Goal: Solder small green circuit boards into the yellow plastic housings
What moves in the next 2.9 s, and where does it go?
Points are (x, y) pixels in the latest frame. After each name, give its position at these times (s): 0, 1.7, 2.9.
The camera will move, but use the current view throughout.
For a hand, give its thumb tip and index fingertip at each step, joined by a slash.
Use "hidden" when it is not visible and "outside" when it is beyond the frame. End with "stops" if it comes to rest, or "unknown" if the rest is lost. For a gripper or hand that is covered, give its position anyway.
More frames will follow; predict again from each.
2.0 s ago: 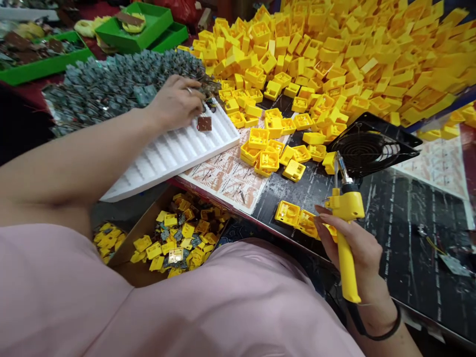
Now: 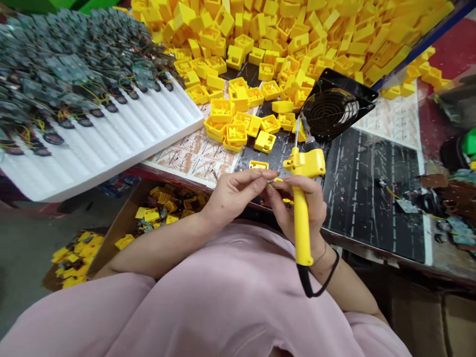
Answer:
yellow soldering gun: (302, 188) (347, 231) (344, 225)
left hand: (276, 181)/(279, 183) (248, 183)/(245, 186) (245, 185)/(243, 186)
right hand: (267, 190)/(280, 181) (323, 221)/(334, 197) (311, 214)/(322, 202)

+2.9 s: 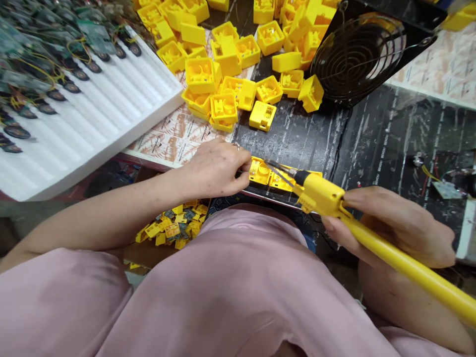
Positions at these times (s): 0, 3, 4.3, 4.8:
yellow soldering gun: (357, 228) (357, 181) (331, 176) (350, 208)
yellow plastic housing: (260, 171) (260, 171) (262, 153) (256, 151)
small green circuit board: hidden (186, 66) (118, 51) (118, 51)
left hand: (240, 172)/(239, 172) (177, 43)/(178, 75) (262, 162)/(264, 163) (259, 170)/(255, 175)
right hand: (315, 209)/(330, 197) (323, 180)/(325, 158) (292, 195)/(303, 175) unknown

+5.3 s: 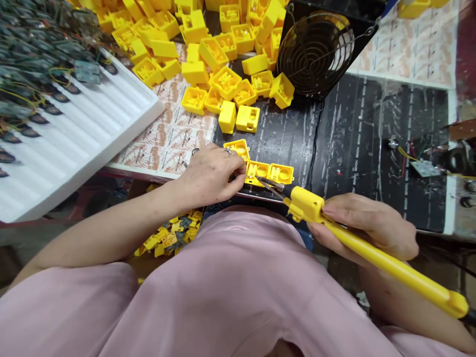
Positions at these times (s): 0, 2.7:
left hand: (241, 172)/(237, 177) (245, 167)/(246, 170)

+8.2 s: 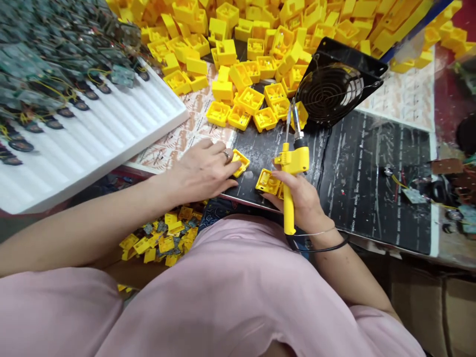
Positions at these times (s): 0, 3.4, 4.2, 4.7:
yellow soldering gun: (290, 174) hidden (319, 227) (322, 227)
yellow plastic housing: (239, 163) (241, 176) stops
left hand: (237, 170)/(232, 159) (231, 170)/(236, 171) (228, 178)/(229, 179) (227, 180)/(228, 180)

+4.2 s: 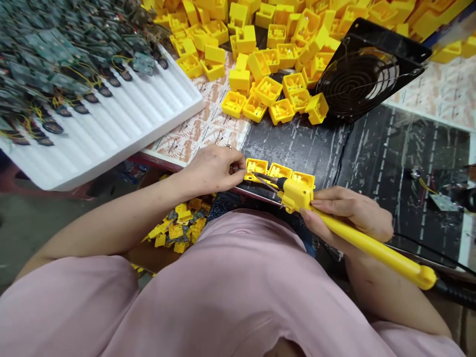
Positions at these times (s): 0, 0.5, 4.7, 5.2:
yellow soldering gun: (335, 224) (338, 225) hidden (367, 195)
small green circuit board with wires: hidden hidden (301, 168) (313, 174)
left hand: (240, 170)/(240, 171) (238, 171)/(239, 172) (300, 191)/(301, 170) (329, 165)/(324, 166)

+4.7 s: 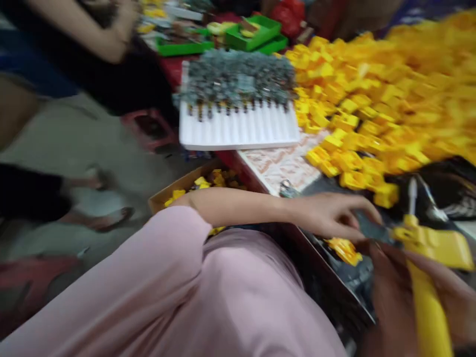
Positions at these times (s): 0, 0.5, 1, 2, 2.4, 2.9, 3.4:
yellow soldering gun: hidden (435, 286) outside (409, 324) (435, 338) (434, 331) (422, 326)
yellow plastic housing: hidden (352, 237) (317, 216) hidden hidden (308, 213) hidden
small green circuit board with wires: (374, 230) (384, 240) hidden hidden hidden hidden hidden
left hand: (367, 247)/(371, 231) (407, 241)/(393, 240) (320, 211)/(316, 214) (326, 209)/(313, 206) (329, 210)/(313, 208) (325, 208)/(318, 211) (327, 211)/(315, 212)

